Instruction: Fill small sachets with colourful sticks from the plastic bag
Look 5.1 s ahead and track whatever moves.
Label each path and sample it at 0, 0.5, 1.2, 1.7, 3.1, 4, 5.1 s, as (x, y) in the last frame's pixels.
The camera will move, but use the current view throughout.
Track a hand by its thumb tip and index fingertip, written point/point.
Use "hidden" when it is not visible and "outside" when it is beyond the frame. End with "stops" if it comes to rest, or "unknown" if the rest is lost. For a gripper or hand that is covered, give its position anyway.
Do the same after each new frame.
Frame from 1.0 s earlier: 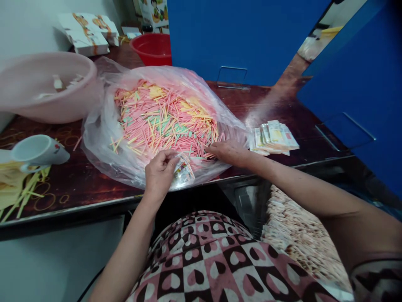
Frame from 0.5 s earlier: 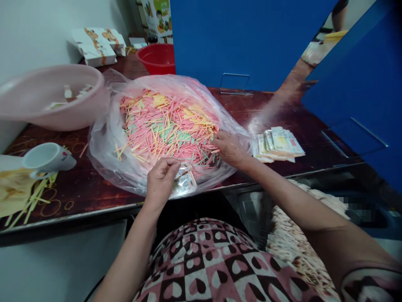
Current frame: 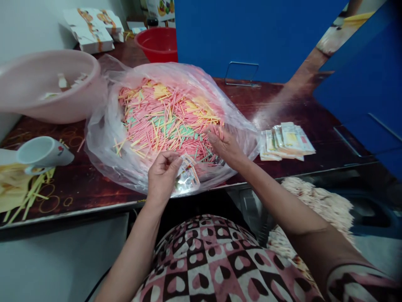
small clear printed sachet: (186, 173) (198, 173) (201, 177) (194, 174) (192, 166) (191, 164) (196, 167)
small bunch of colourful sticks: hidden (205, 151) (211, 149) (199, 153) (217, 156) (228, 144) hidden
left hand: (182, 159)/(178, 156) (199, 162)/(199, 169) (201, 166)/(202, 172) (192, 159)/(191, 163) (184, 164)/(182, 162) (187, 165)/(178, 162) (193, 162)/(185, 163)
right hand: (206, 131)/(208, 140) (206, 126)/(200, 138) (215, 127)/(205, 137) (190, 149)/(199, 162) (196, 165)/(195, 164) (241, 109)/(200, 123) (201, 139)/(183, 132)

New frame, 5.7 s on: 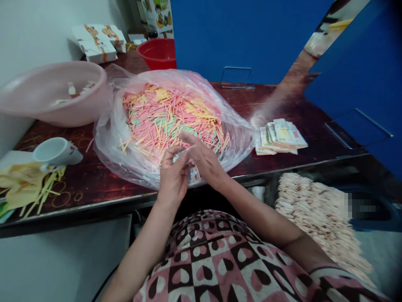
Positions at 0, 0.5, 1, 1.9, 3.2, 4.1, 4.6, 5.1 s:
small clear printed sachet: (190, 163) (189, 153) (195, 147) (205, 143) (310, 113) hidden hidden hidden
bundle of filled sachets: (286, 134) (286, 134) (286, 134) (286, 134) (286, 134) (282, 130) (280, 129) (283, 130)
left hand: (190, 150)/(180, 150) (195, 160)/(185, 152) (200, 160)/(187, 146) (202, 159)/(195, 159) (269, 148)/(255, 144) unknown
right hand: (191, 144)/(179, 135) (196, 142)/(196, 132) (202, 142)/(202, 126) (209, 143)/(210, 152) (316, 107)/(305, 112) unknown

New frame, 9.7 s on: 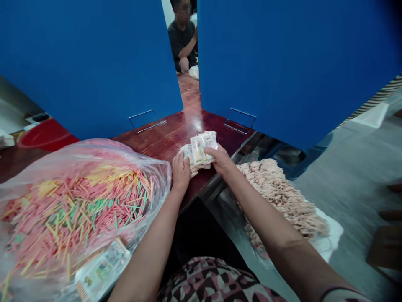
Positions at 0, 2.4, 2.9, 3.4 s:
bundle of filled sachets: (203, 148) (179, 188) (172, 185) (223, 219)
left hand: (187, 158)/(185, 151) (191, 193)/(184, 177) (193, 194)/(184, 179) unknown
right hand: (202, 150)/(205, 143) (169, 201)/(171, 172) (164, 182)/(163, 171) (222, 232)/(219, 191)

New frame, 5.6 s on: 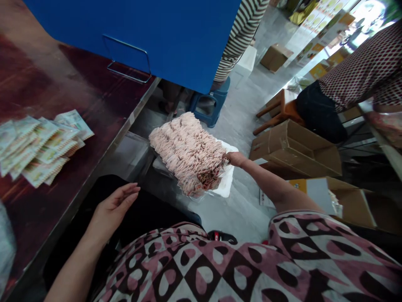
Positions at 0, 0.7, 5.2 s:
left hand: (140, 193)/(137, 185) (144, 187)/(139, 182) (47, 172)/(31, 161)

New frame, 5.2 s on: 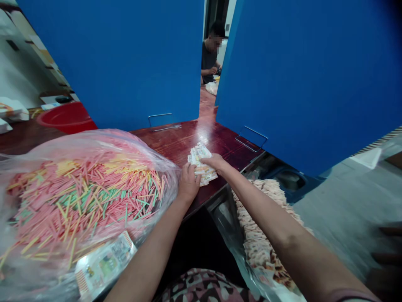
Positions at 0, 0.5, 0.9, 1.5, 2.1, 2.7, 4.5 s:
bundle of filled sachets: (203, 164) (208, 162) (223, 156) (199, 177) (195, 185) (192, 187) (193, 183)
left hand: (198, 175)/(197, 167) (197, 175)/(196, 163) (196, 174)/(198, 168) (203, 189)/(196, 174) (200, 198)/(191, 177) (199, 200)/(189, 176) (203, 200)/(194, 174)

